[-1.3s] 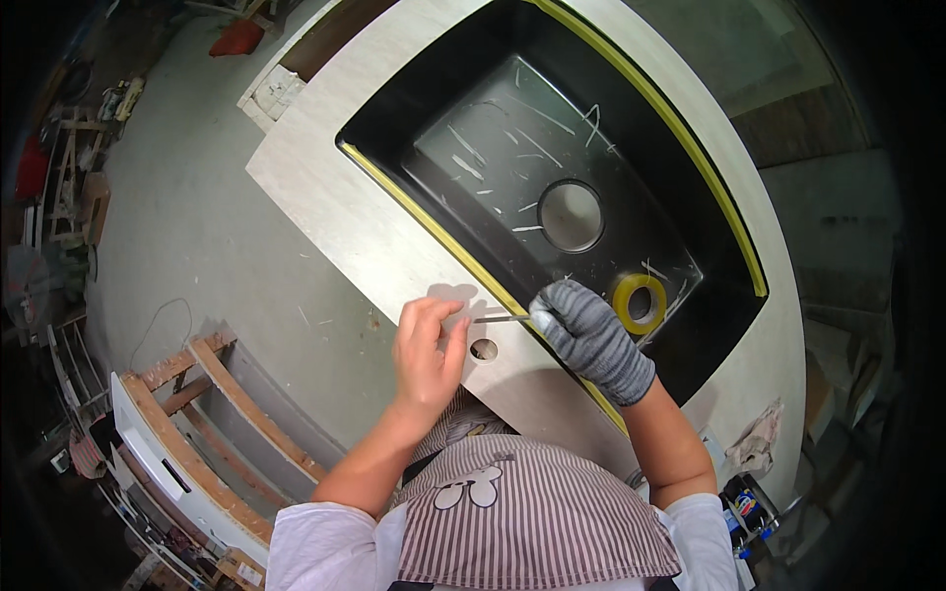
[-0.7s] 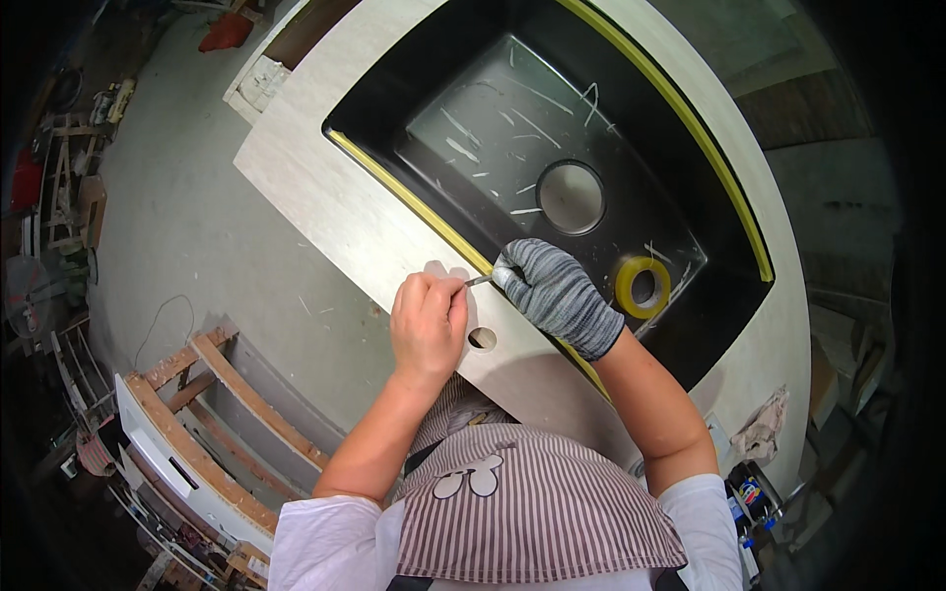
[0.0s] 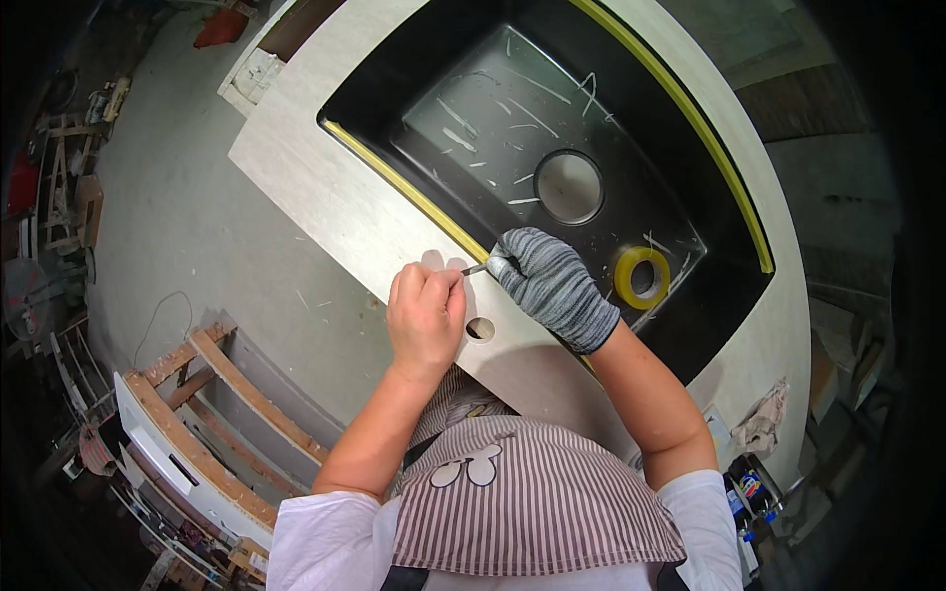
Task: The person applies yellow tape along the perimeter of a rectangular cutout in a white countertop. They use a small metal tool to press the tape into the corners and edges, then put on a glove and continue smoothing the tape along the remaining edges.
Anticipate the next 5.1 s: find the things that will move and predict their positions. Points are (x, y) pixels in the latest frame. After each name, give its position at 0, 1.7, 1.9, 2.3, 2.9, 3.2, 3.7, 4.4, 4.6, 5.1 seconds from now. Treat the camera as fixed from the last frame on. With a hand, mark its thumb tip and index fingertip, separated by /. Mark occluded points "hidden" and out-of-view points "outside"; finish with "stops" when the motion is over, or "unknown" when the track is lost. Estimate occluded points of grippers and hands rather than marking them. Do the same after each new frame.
thin metal blade: (475, 269) (522, 315) (528, 320) (539, 330) (555, 347) (564, 352) (555, 344) (564, 355) (567, 362) (583, 375)
left hand: (458, 280)/(453, 277) (504, 328)/(506, 320) (509, 333)/(512, 326) (520, 343)/(523, 337) (536, 358)/(540, 354) (546, 364)/(550, 360) (537, 358)/(540, 355) (546, 371)/(550, 365) (551, 374)/(554, 370) (567, 387)/(571, 385)
right hand: (497, 262)/(502, 254) (541, 311)/(548, 304) (547, 316)/(554, 310) (557, 328)/(564, 322) (572, 344)/(580, 337) (582, 350)/(587, 344) (573, 339)/(577, 331) (583, 351)/(587, 345) (584, 356)/(590, 347) (600, 368)/(605, 360)

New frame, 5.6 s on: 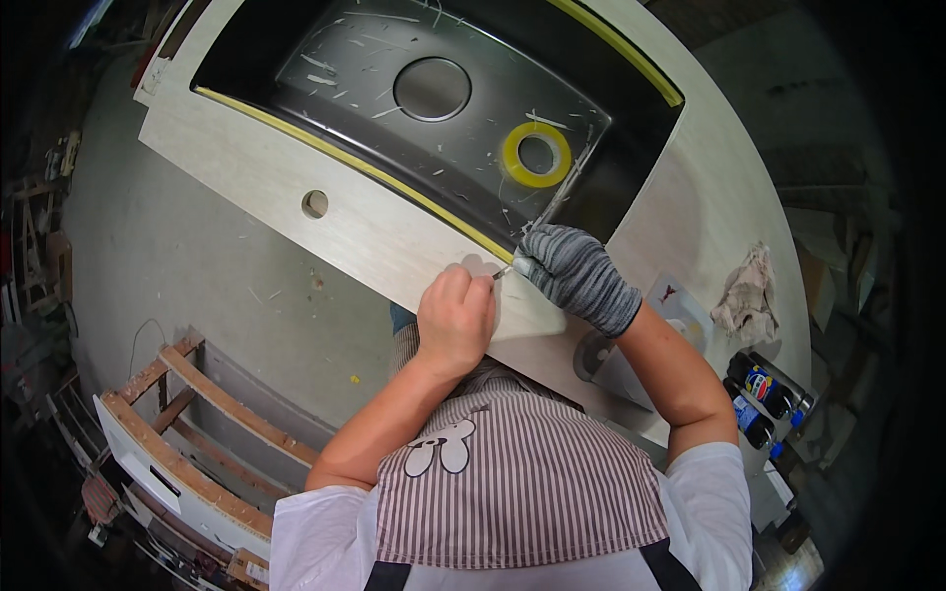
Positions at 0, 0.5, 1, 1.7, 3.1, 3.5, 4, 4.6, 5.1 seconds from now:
thin metal blade: (503, 272) (521, 286) (515, 309) (147, 122) (345, 160) (503, 230) (573, 217) (561, 212) (668, 148)
left hand: (487, 291)/(487, 282) (508, 304)/(508, 298) (500, 322)/(495, 317) (145, 141)/(146, 140) (339, 172)/(335, 192) (481, 235)/(462, 253) (539, 229)/(521, 249) (540, 220)/(519, 229) (657, 136)/(642, 138)
right hand: (520, 262)/(530, 255) (540, 278)/(543, 267) (543, 292)/(537, 273) (423, 249)/(419, 228) (333, 134)/(323, 140) (520, 196)/(517, 169) (587, 229)/(579, 212) (681, 204)/(681, 195) (683, 162)/(686, 158)

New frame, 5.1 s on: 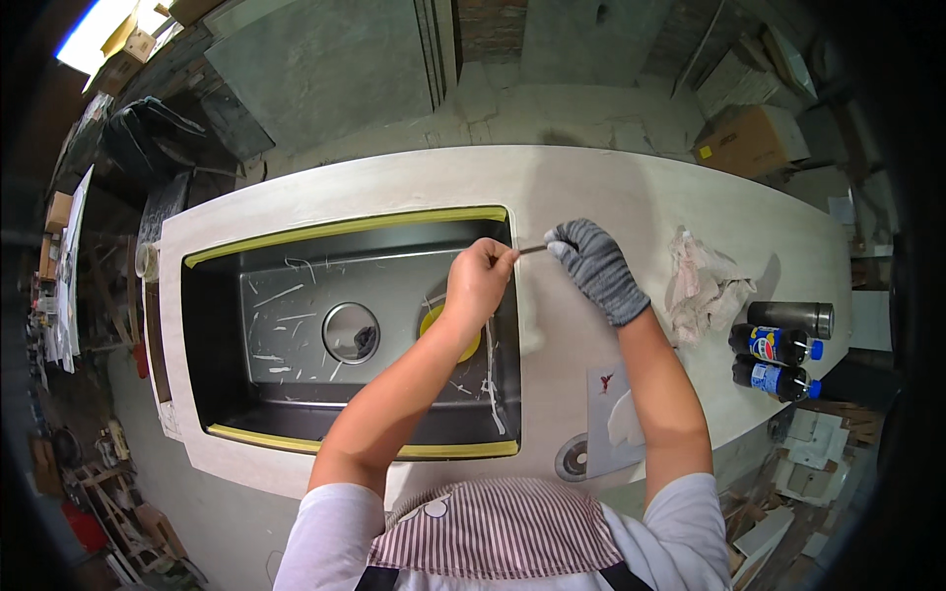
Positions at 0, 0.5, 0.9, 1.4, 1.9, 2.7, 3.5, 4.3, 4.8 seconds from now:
thin metal blade: (531, 250) (505, 211) (504, 210) (507, 216) (510, 229) (514, 256) (517, 283) (520, 312) (523, 332)
left hand: (514, 251)/(504, 263) (489, 213)/(487, 227) (492, 211)/(488, 224) (492, 218)/(487, 230) (495, 229)/(489, 241) (498, 257)/(491, 269) (502, 286)/(494, 297) (505, 317)/(498, 329) (510, 335)/(503, 347)
right hand: (552, 247)/(553, 239) (518, 202)/(520, 196) (519, 200)/(522, 196) (521, 210)/(525, 205) (525, 224)/(528, 218) (528, 252)/(534, 248) (534, 277)/(537, 275) (537, 307)/(540, 303) (541, 325)/(545, 319)

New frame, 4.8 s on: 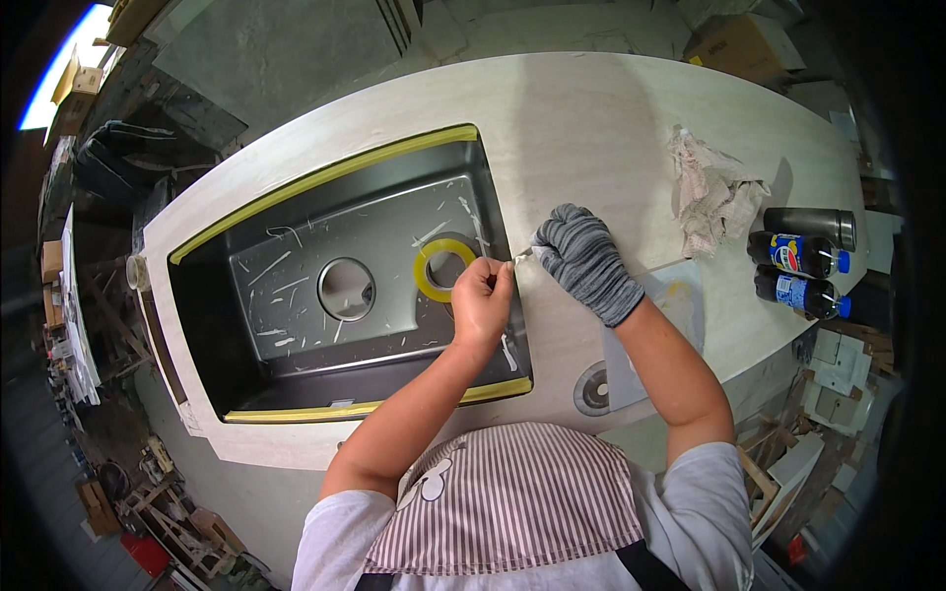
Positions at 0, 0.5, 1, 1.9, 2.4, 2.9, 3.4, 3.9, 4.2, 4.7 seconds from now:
thin metal blade: (522, 257) (517, 251) (522, 277) (519, 278) (524, 312) (529, 334) (528, 327) (528, 342) (531, 350) (531, 369)
left hand: (509, 263)/(503, 277) (500, 256)/(495, 270) (508, 283)/(499, 296) (501, 283)/(494, 289) (509, 315)/(500, 320) (513, 337)/(505, 339) (512, 326)/(501, 331) (513, 341)/(505, 342) (516, 351)/(506, 350) (516, 366)/(509, 363)
right hand: (540, 247)/(544, 241) (536, 246)/(538, 239) (541, 271)/(543, 264) (541, 276)/(542, 269) (546, 309)/(550, 306) (550, 330)/(554, 329) (547, 330)/(552, 322) (548, 343)/(554, 341) (550, 352)/(555, 351) (548, 373)/(553, 372)

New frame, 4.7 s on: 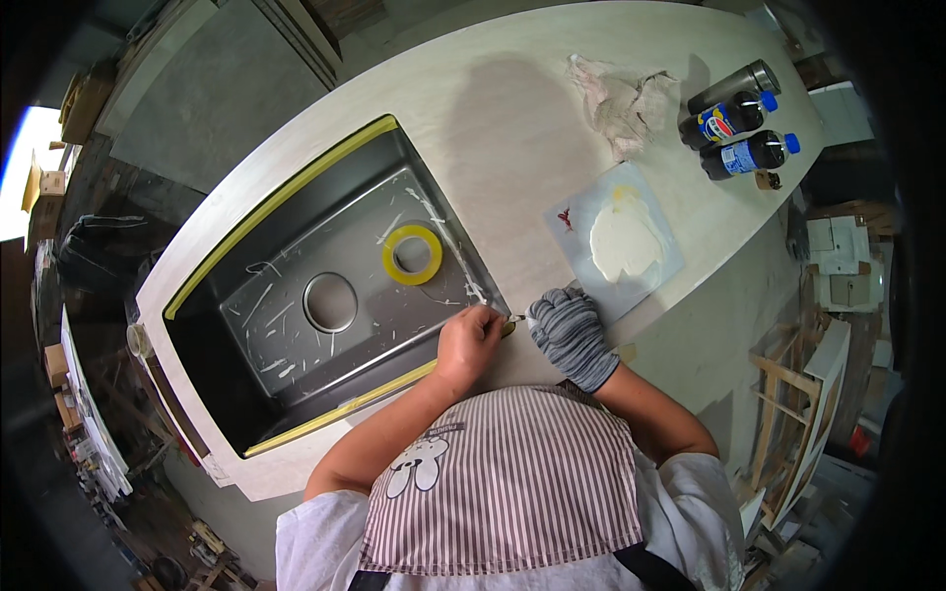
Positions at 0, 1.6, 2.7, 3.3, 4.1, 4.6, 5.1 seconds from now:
thin metal blade: (516, 319) (304, 479) (174, 432) (160, 482) (118, 392) (109, 344) (111, 283)
left hand: (500, 321)/(492, 320) (328, 504)/(318, 495) (269, 541)/(268, 537) (159, 486)/(159, 476) (122, 404)/(126, 408) (107, 352)/(107, 358) (104, 291)/(104, 296)
right hand: (534, 319)/(539, 317) (316, 485)/(327, 481) (180, 438)/(192, 438) (156, 475)/(164, 486) (115, 397)/(120, 400) (106, 321)/(113, 327) (101, 282)/(104, 272)

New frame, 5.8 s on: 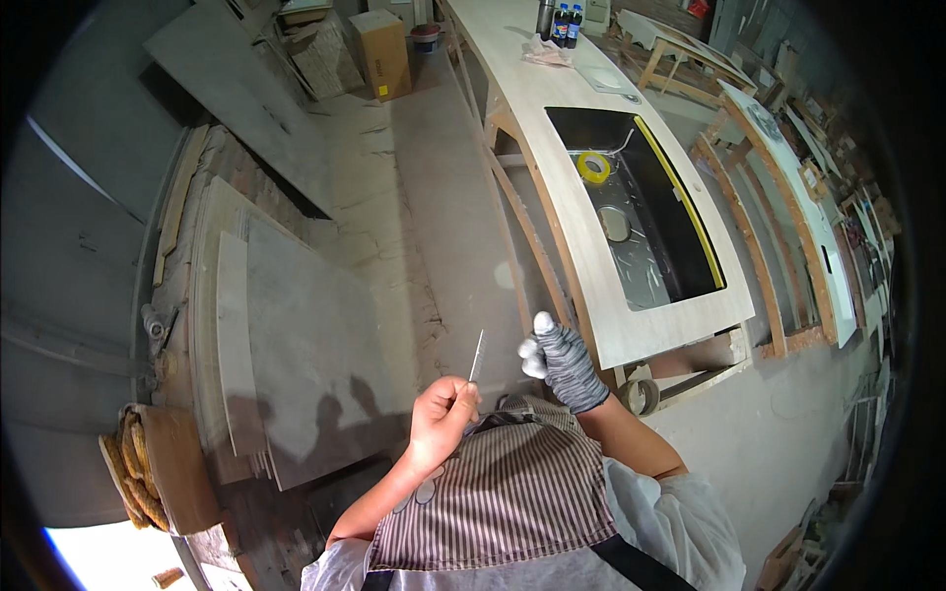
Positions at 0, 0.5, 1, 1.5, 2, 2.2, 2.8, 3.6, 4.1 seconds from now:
thin metal blade: (476, 358) (474, 288) (483, 179) (546, 138) (542, 129) stops
left hand: (470, 388)/(474, 400) (461, 307)/(464, 319) (465, 179)/(462, 186) (504, 127)/(504, 129) (534, 121)/(537, 116) (536, 121)/(537, 117) (532, 121)/(534, 115) (526, 126)/(529, 119) (528, 131)/(532, 123)
right hand: (534, 322)/(517, 341) (516, 222)/(499, 218) (499, 175)/(499, 175) (557, 140)/(557, 147) (549, 137)/(551, 148) (548, 135)/(550, 147) (546, 132)/(550, 142) (545, 130)/(551, 136) (546, 138)/(554, 142)

